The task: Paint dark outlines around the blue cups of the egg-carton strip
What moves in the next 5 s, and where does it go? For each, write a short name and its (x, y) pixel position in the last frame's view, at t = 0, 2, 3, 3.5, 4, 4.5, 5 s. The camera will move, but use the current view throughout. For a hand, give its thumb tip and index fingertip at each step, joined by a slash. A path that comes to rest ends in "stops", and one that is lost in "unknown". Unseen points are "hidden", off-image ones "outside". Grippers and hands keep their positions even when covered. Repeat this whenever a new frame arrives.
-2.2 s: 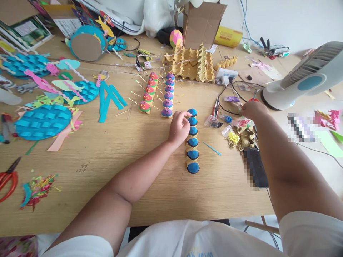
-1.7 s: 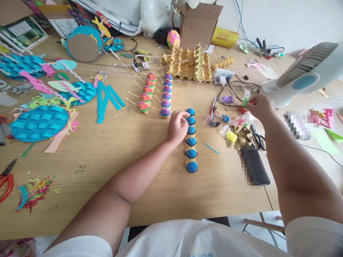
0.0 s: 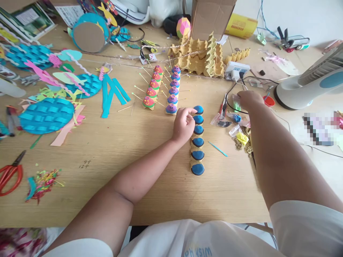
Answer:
left hand: (189, 120)/(195, 113) (205, 120)/(204, 119) (205, 122)/(203, 122) (206, 122)/(202, 124) (203, 120)/(200, 122) (203, 122)/(203, 124) (202, 121)/(198, 123)

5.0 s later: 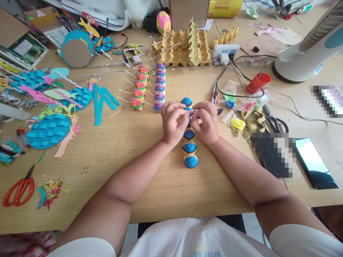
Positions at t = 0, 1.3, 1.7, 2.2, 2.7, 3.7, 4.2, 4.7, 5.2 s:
small bag of purple clay: (192, 114) (196, 109) (196, 109) (196, 110) (198, 113) (200, 111) (199, 112) (199, 111) (207, 132)
left hand: (187, 111)/(185, 115) (185, 110)/(184, 108) (183, 107)/(185, 105) (189, 111)/(188, 108) (187, 109)/(187, 110) (187, 110)/(178, 98) (188, 111)/(180, 97) (185, 109)/(175, 95) (179, 106)/(175, 99)
right hand: (192, 115)/(193, 120) (186, 115)/(191, 100) (189, 114)/(192, 101) (191, 114)/(190, 100) (190, 113)/(192, 111) (192, 111)/(193, 108) (193, 109)/(193, 111) (203, 101)/(200, 107) (211, 109)/(211, 104)

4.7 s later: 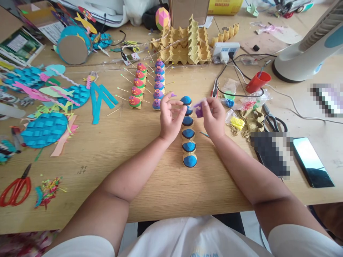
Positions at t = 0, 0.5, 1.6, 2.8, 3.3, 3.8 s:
small bag of purple clay: (199, 110) (208, 130) stops
small bag of black clay: (220, 110) (220, 110) (200, 116) (244, 97) (234, 111) (234, 111)
small piece of purple clay: (173, 95) (173, 98) (184, 99) (180, 98) (187, 107) (193, 115)
left hand: (185, 108)/(174, 93) (179, 105)/(174, 97) (194, 113)/(185, 100) (184, 108)/(181, 96) (169, 107)/(189, 106) unknown
right hand: (203, 100)/(200, 106) (211, 108)/(211, 103) (196, 108)/(198, 114) (229, 85)/(230, 86) (193, 110)/(194, 94) (187, 115)/(191, 100)

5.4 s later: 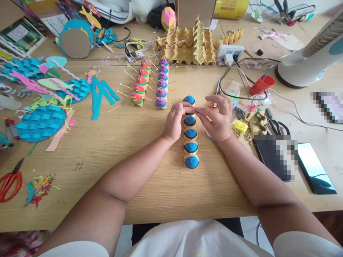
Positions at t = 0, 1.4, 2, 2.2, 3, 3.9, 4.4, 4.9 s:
egg-carton strip with blue cups: (190, 132) (190, 132) (190, 132) (190, 132) (190, 132) (192, 130) (193, 116) (197, 111)
right hand: (197, 113)/(196, 109) (203, 106)/(203, 120) (199, 111)/(197, 114) (200, 109)/(199, 110) (204, 105)/(202, 116) (198, 108)/(201, 119) (199, 105)/(202, 111) (199, 108)/(201, 112)

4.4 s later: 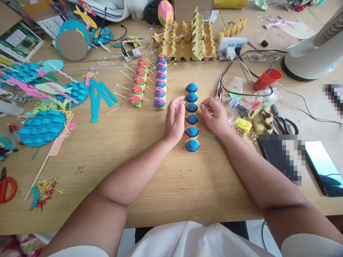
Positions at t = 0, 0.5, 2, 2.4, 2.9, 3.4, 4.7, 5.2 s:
egg-carton strip with blue cups: (192, 117) (196, 111) stops
left hand: (182, 105)/(183, 98) (185, 108)/(186, 100) (198, 111)/(196, 110) (195, 109)/(196, 108) (197, 110)/(196, 110) (196, 111)/(195, 112) (197, 110)/(195, 112) (197, 110)/(197, 109)
right hand: (199, 104)/(202, 110) (199, 107)/(201, 111) (198, 108)/(195, 116) stops

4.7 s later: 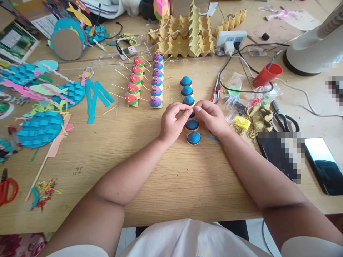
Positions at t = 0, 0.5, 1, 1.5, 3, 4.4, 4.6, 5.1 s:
left hand: (193, 109)/(191, 110) (193, 109)/(193, 107) (192, 108)/(192, 109) (193, 109)/(192, 107) (189, 103)/(187, 112) (192, 108)/(193, 107) (192, 108)/(192, 109) (190, 105)/(188, 112)

